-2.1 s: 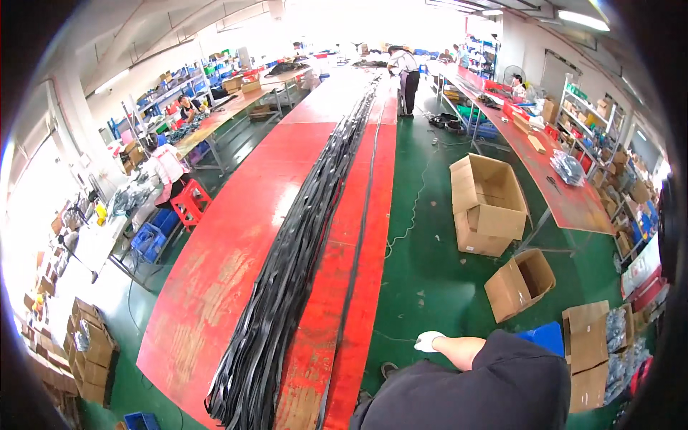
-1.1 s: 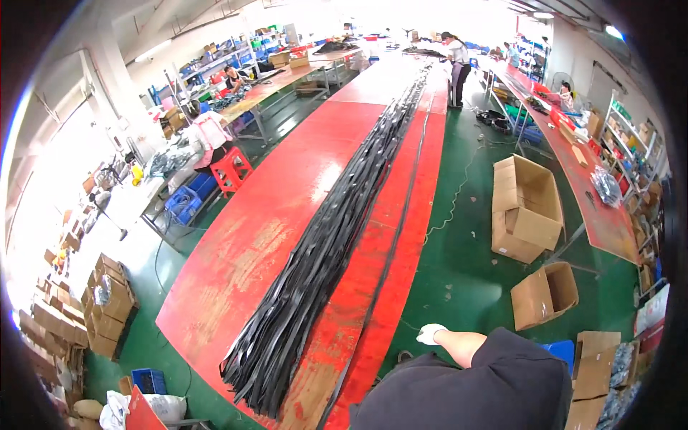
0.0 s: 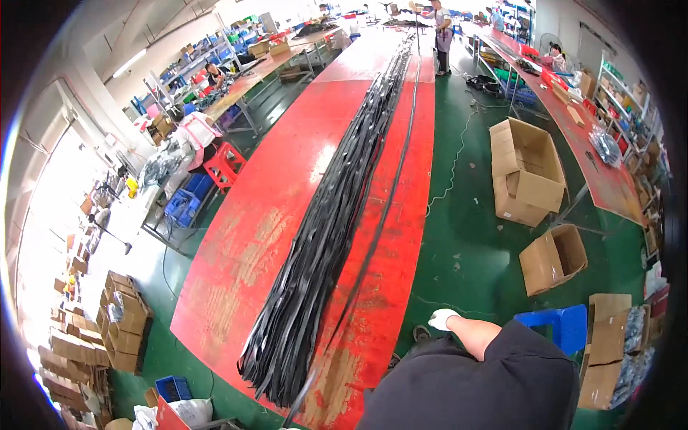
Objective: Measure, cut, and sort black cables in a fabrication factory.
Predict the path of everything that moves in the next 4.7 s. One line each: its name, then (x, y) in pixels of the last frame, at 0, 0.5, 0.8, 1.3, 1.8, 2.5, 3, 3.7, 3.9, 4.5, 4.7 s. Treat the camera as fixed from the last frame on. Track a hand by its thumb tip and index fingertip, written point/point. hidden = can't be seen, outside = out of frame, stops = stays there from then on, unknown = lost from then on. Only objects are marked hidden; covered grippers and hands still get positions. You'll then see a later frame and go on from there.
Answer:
long flat black cable: (377, 234) (331, 257) (329, 259) hidden hidden hidden hidden hidden hidden hidden hidden
left hand: (280, 429)/outside (261, 415)/(261, 415) (258, 404)/(260, 405) (274, 368)/(270, 373) (359, 216)/(351, 213) (413, 114)/(409, 112) (429, 98)/(426, 97) (432, 62)/(429, 60) (431, 54)/(429, 52) (427, 53)/(424, 53) (426, 52)/(423, 51)
right hand: (430, 325)/(433, 323) (425, 326)/(426, 324) (445, 313)/(447, 311) (478, 279)/(480, 282) (502, 230)/(503, 234) (500, 158)/(499, 162) (504, 131)/(506, 137) (481, 89)/(482, 91) (476, 77)/(475, 80) (452, 48)/(452, 50) (450, 39)/(451, 40)

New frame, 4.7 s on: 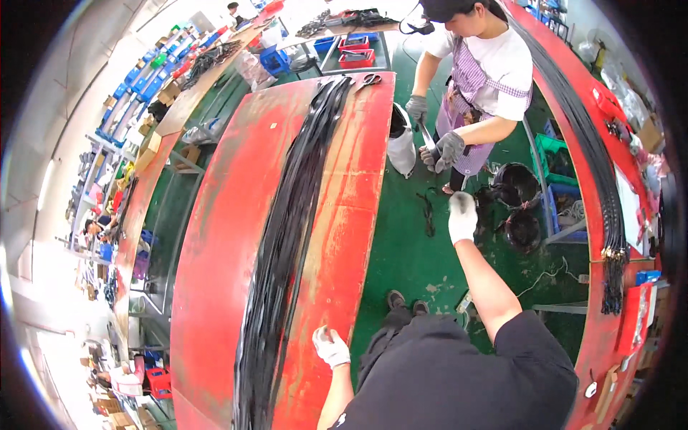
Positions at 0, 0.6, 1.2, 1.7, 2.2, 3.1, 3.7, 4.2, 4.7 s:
long flat black cable: (428, 140) (425, 108) (407, 156) (353, 245) (310, 387) outside outside outside outside
left hand: (332, 332)/(326, 328) (373, 242)/(363, 235) (416, 178)/(399, 171) (346, 350)/(343, 342) outside outside outside outside outside
right hand: (455, 199)/(458, 195) (429, 105)/(419, 113) (401, 133)/(392, 138) (360, 94)/(349, 85) (295, 160)/(289, 162) (200, 340)/(202, 332) outside outside outside

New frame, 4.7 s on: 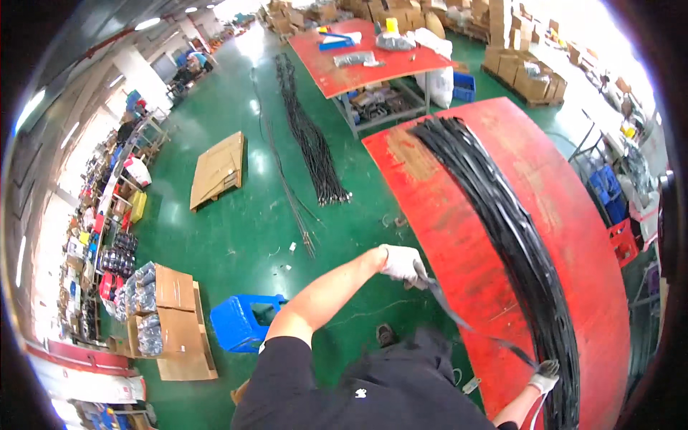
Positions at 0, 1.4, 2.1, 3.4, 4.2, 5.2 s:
long flat black cable: (473, 330) (394, 153) (390, 151) (474, 307) (474, 313) (472, 313)
left hand: (420, 286)/(421, 286) (385, 140)/(385, 141) (388, 146)/(385, 146) (384, 145)/(381, 147) (393, 149)/(389, 150) (392, 147)/(387, 148)
right hand: (558, 375)/(559, 364) (396, 154)/(395, 160) (393, 153)/(391, 158) (366, 281)/(363, 289) (400, 255)/(397, 264) (386, 263)/(383, 270)

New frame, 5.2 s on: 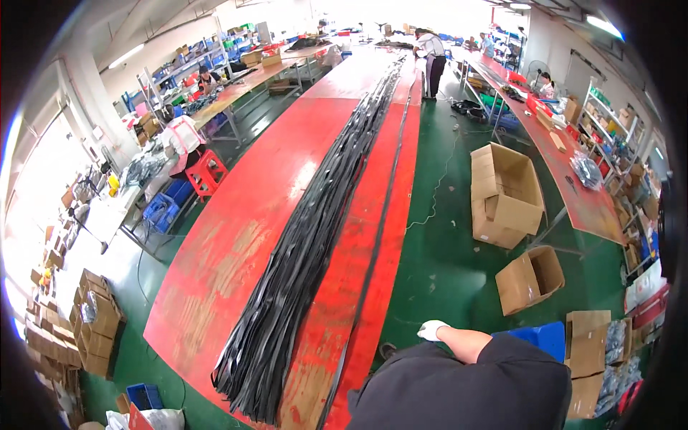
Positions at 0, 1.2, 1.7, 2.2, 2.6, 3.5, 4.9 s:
long flat black cable: (375, 253) (376, 245) (375, 250) (311, 271) (297, 309) hidden hidden
left hand: outside outside outside (244, 429)/outside (247, 417)/(249, 420) (312, 296)/(300, 295) (398, 133)/(396, 138)
right hand: (418, 336)/(421, 335) (413, 339)/(414, 337) (410, 341)/(412, 339) (411, 337)/(414, 334) (417, 329)/(419, 328) (467, 262)/(467, 267) (465, 131)/(465, 134)

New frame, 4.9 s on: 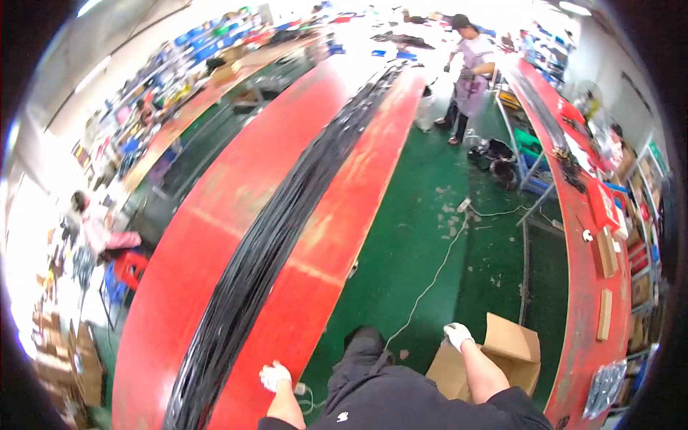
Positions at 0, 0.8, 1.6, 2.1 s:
long flat black cable: hidden (467, 71) (467, 71) (444, 56)
left hand: (275, 363)/(269, 370) (399, 146)/(395, 142) (433, 105)/(426, 105) (447, 82)/(447, 86)
right hand: (444, 330)/(444, 329) (477, 189)/(475, 193) (459, 69)/(453, 69) (439, 60)/(435, 63)

